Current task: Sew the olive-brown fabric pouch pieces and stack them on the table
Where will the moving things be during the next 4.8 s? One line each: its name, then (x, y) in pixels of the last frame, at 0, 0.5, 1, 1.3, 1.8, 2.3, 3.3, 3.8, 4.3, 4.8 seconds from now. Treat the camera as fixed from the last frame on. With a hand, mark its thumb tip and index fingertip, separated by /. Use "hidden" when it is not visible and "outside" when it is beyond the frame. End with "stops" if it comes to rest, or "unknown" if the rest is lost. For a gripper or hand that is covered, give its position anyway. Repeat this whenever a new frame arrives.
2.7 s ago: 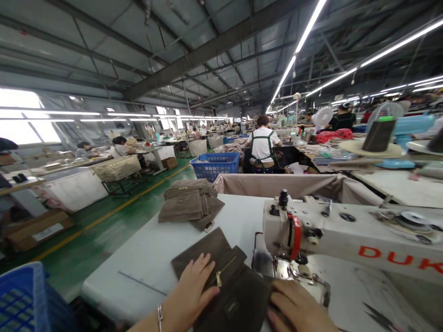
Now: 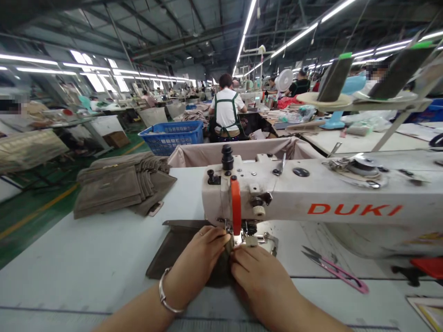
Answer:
olive-brown fabric pouch: (188, 254) (187, 253) (189, 250) (193, 248) (193, 249) (193, 245) (192, 238) (190, 236) (189, 235) (193, 236)
pink thread snips: (336, 270) (336, 270) (336, 270) (336, 270) (336, 270) (336, 270) (297, 262) (278, 258) (284, 253) (288, 248)
left hand: (223, 248)/(236, 242) (221, 246)/(236, 244) (223, 260)/(234, 244) (219, 281)/(232, 266) (218, 269)/(237, 260) (223, 265)/(238, 258) (221, 262)/(234, 254) (223, 251)/(229, 252) (221, 252)/(231, 253) (223, 259)/(221, 262)
right hand: (235, 275)/(232, 276) (232, 281)/(228, 279) (244, 285)/(227, 277) (267, 255)/(259, 250) (239, 295)/(232, 298) (240, 287)/(227, 284) (291, 261)/(284, 254) (281, 264)/(272, 259) (248, 254)/(243, 258) (286, 253)/(284, 250)

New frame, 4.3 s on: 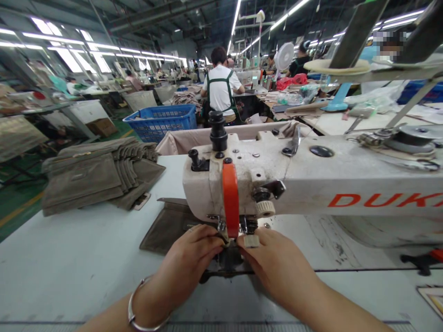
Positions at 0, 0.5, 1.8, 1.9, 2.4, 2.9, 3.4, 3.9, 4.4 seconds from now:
olive-brown fabric pouch: (179, 231) (183, 231) (182, 230) (183, 228) (185, 223) stops
pink thread snips: (287, 247) (291, 241) (322, 251) stops
left hand: (216, 247)/(227, 247) (218, 254)/(216, 258) (224, 249)/(234, 243) (223, 246)/(233, 243) (222, 250)/(230, 252) (225, 248)/(229, 256) (225, 250)/(229, 258) (223, 255)/(227, 260) (224, 249)/(227, 260)
right hand: (247, 248)/(241, 252) (288, 245)/(286, 241) (234, 271)/(224, 269) (236, 267)/(224, 264) (240, 267)/(228, 261) (242, 268)/(227, 260) (244, 271)/(228, 261) stops

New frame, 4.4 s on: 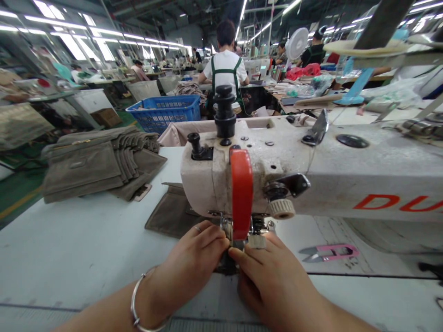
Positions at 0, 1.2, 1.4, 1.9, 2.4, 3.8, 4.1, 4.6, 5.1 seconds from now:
olive-brown fabric pouch: (182, 218) (184, 204) (184, 203) (184, 203) (167, 252) (199, 288) (199, 273) stops
left hand: (225, 246)/(228, 257) (222, 229)/(232, 232) (221, 225)/(232, 227) (220, 222)/(228, 226) (207, 241)/(223, 235) (223, 250)/(234, 250) (205, 312)/(235, 267) outside/(213, 290) (178, 315)/(213, 295)
right hand: (246, 271)/(228, 256) (243, 251)/(228, 231) (242, 249)/(230, 232) (242, 250)/(230, 234) (240, 256)/(231, 246) (237, 259)/(230, 250) (238, 290)/(232, 282) (230, 325)/(222, 322) (223, 311)/(221, 276)

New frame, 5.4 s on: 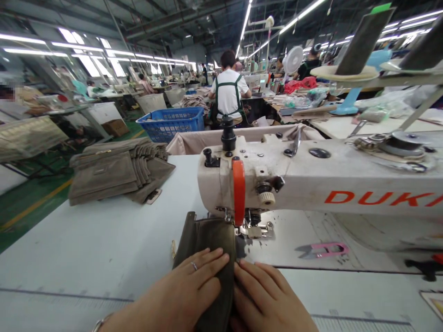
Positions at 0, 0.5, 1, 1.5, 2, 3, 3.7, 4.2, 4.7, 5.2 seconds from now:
olive-brown fabric pouch: (206, 266) (208, 267) (208, 269) (208, 267) (208, 267) (206, 252) (207, 222) (204, 203) (202, 199) (188, 257)
left hand: (200, 302)/(228, 280) (221, 323)/(234, 312) outside/(237, 325) (224, 330)/outside (222, 321)/(239, 328) (224, 308)/(231, 319) (226, 257)/(233, 260) (225, 231)/(231, 231) (225, 221)/(230, 224) (223, 249)/(233, 242)
right hand: (228, 307)/(229, 283) outside outside outside outside unknown

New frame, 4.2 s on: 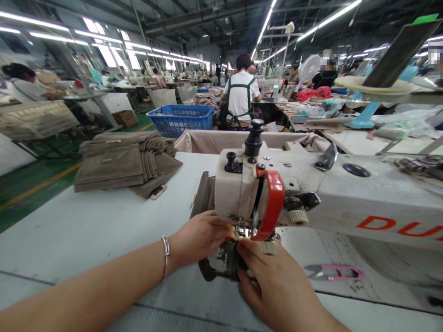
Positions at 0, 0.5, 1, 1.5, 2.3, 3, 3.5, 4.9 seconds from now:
olive-brown fabric pouch: (210, 205) (208, 201) (189, 260) (193, 270) (197, 238) (197, 213) (198, 222) (198, 225)
left hand: (229, 237)/(235, 238) (230, 227)/(234, 229) (226, 256)/(236, 250) (224, 307)/(237, 287) (227, 265)/(240, 255) (223, 245)/(231, 242) (224, 248)/(232, 239) (234, 246)/(239, 251)
right hand: (246, 269)/(236, 250) (245, 264)/(235, 253) (252, 270)/(236, 261) (256, 276)/(236, 268) (255, 270)/(237, 251) (257, 248)/(260, 260) (251, 256)/(247, 252) (247, 255)/(241, 256)

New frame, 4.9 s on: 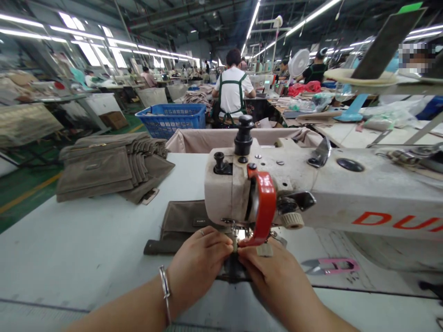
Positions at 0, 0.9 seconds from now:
olive-brown fabric pouch: (192, 229) (192, 218)
left hand: (231, 248)/(237, 252) (228, 235)/(234, 240)
right hand: (245, 256)/(239, 257) (246, 243)/(236, 241)

